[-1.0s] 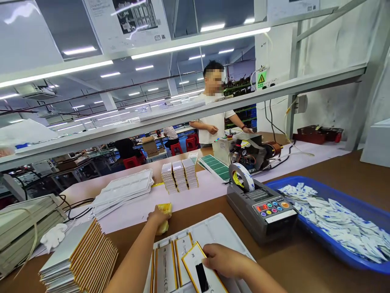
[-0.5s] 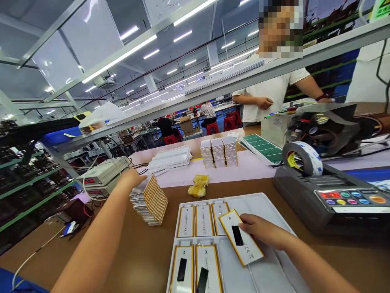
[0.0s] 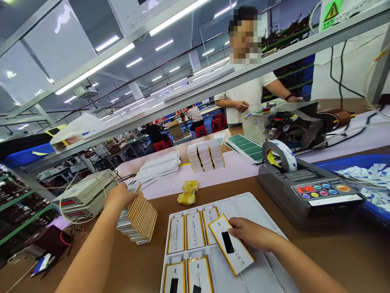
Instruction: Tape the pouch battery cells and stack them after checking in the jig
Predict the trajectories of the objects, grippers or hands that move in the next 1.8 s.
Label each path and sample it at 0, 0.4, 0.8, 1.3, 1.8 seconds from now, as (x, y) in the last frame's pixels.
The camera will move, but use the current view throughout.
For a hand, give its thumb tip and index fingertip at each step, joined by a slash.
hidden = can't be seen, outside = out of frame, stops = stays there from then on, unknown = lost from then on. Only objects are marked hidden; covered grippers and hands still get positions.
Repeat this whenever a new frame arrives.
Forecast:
yellow plastic jig: (188, 193) (188, 193) (188, 193) (190, 185) (194, 178)
pouch cell with black tape: (230, 244) (229, 241) (225, 230) (218, 221) (228, 235)
small stack of pouch cells: (132, 190) (196, 180) (210, 182) (207, 185) (207, 185)
left hand: (141, 191)/(132, 186) (199, 185)/(193, 181) (215, 186)/(208, 181) (194, 189)/(186, 182) (199, 181)/(190, 174)

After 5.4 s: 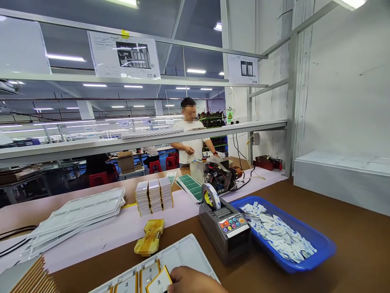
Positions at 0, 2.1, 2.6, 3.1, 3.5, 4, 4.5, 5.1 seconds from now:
yellow plastic jig: (150, 237) (150, 237) (150, 237) (150, 237) (159, 235) (160, 236) outside outside
pouch cell with black tape: (160, 284) hidden hidden outside outside outside outside outside
tall stack of pouch cells: (29, 279) (123, 215) (133, 204) (133, 207) stops

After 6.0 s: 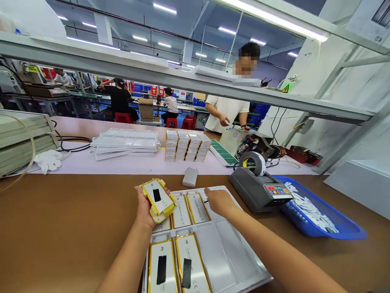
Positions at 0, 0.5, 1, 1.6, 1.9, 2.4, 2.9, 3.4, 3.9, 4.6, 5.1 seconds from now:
yellow plastic jig: (158, 203) (159, 202) (160, 207) (151, 206) (147, 203) (149, 198) (150, 201) (150, 197) (151, 200) stops
plain yellow-edged pouch cell: (197, 208) (197, 206) (186, 188) (151, 196) (149, 195) (151, 193) (152, 196) (152, 192) (154, 195) stops
thin black stick tool: (207, 201) (204, 199) (202, 201) (198, 204) (218, 211) (215, 211) (214, 211) (212, 208) stops
left hand: (138, 186)/(163, 183) (141, 185)/(163, 184) (140, 188)/(165, 186) (127, 191)/(155, 182) (150, 193)/(152, 182) (155, 195)/(153, 183) (156, 192)/(157, 183) (157, 192)/(157, 182) (159, 193)/(159, 182) stops
right hand: (211, 197)/(207, 193) (206, 197)/(205, 197) (187, 189)/(184, 189) (199, 200)/(203, 206) (217, 217)/(217, 209) (213, 214)/(212, 211) (209, 210)/(210, 206) stops

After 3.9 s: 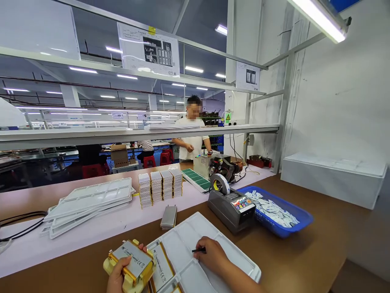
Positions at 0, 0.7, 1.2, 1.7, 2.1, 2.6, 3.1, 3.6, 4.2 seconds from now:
yellow plastic jig: (129, 268) (132, 267) (129, 270) (130, 269) (129, 269) (130, 275) (145, 277) (142, 282) (141, 262)
plain yellow-edged pouch cell: (132, 259) (135, 258) (132, 259) (133, 258) (132, 258) (133, 264) (147, 266) (143, 271) (146, 253)
pouch cell with black tape: outside outside outside outside outside outside outside outside (191, 234)
thin black stick tool: (199, 251) (199, 248) (198, 248) (200, 247) (199, 246) (200, 251) outside outside hidden
left hand: (136, 254)/(136, 240) (138, 255)/(139, 243) (137, 257)/(136, 243) (135, 258)/(135, 243) (135, 258)/(136, 244) (136, 260)/(135, 248) (147, 264)/(153, 245) (144, 268)/(152, 252) (144, 247)/(146, 243)
right hand: (196, 253)/(196, 250) (196, 253)/(196, 250) (196, 254)/(197, 252) (197, 254)/(197, 252) (197, 254)/(197, 251) (197, 250)/(198, 250) outside/(200, 291) outside (195, 232)/(200, 237)

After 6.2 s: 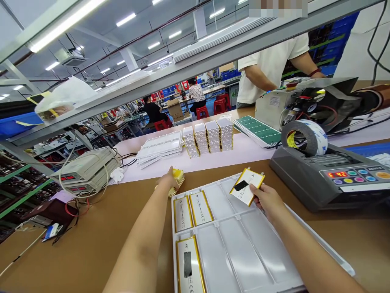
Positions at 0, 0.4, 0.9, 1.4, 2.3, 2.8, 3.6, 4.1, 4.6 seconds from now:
yellow plastic jig: hidden (166, 179) (157, 189) (170, 194) (172, 205) (172, 209) (173, 206) (173, 206) (172, 210)
pouch cell with black tape: (247, 186) (243, 186) (231, 204) (230, 203) (176, 185) (160, 208) (163, 205) (162, 206) (153, 212)
plain yellow-edged pouch cell: (200, 208) (200, 208) (200, 208) (200, 208) (200, 208) (200, 208) (200, 208) (199, 209) (168, 200)
small stack of pouch cells: hidden (165, 190) (150, 202) stops
thin black stick tool: hidden hidden hidden hidden hidden (183, 196) (213, 201) hidden hidden
right hand: (247, 184)/(248, 187) (242, 184)/(241, 185) (231, 199)/(229, 199) (233, 197)/(231, 195) (190, 178)/(193, 177) (177, 198)/(185, 194) (214, 198)/(216, 199) (202, 199)/(209, 206) (174, 194)/(174, 194)

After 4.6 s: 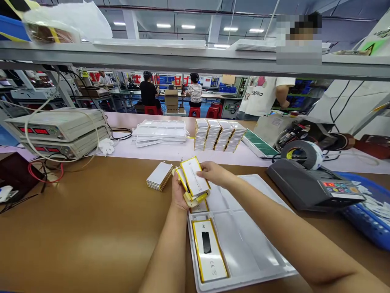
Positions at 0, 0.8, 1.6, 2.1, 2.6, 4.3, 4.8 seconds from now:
yellow plastic jig: (192, 188) (195, 189) (193, 190) (187, 182) (179, 179) (162, 154) hidden
plain yellow-edged pouch cell: (195, 177) (198, 181) (196, 183) (192, 176) (186, 170) hidden hidden
thin black stick tool: hidden (203, 175) (204, 176) (270, 152) (206, 203) hidden (204, 195)
left hand: (177, 172)/(192, 167) (185, 172)/(196, 170) (189, 176)/(197, 172) (191, 178)/(190, 166) (178, 169)/(179, 162) (172, 159)/(157, 149) unknown
right hand: (197, 173)/(195, 173) (199, 181)/(201, 173) (199, 183)/(201, 176) (257, 151)/(259, 151) (214, 204)/(208, 203) unknown

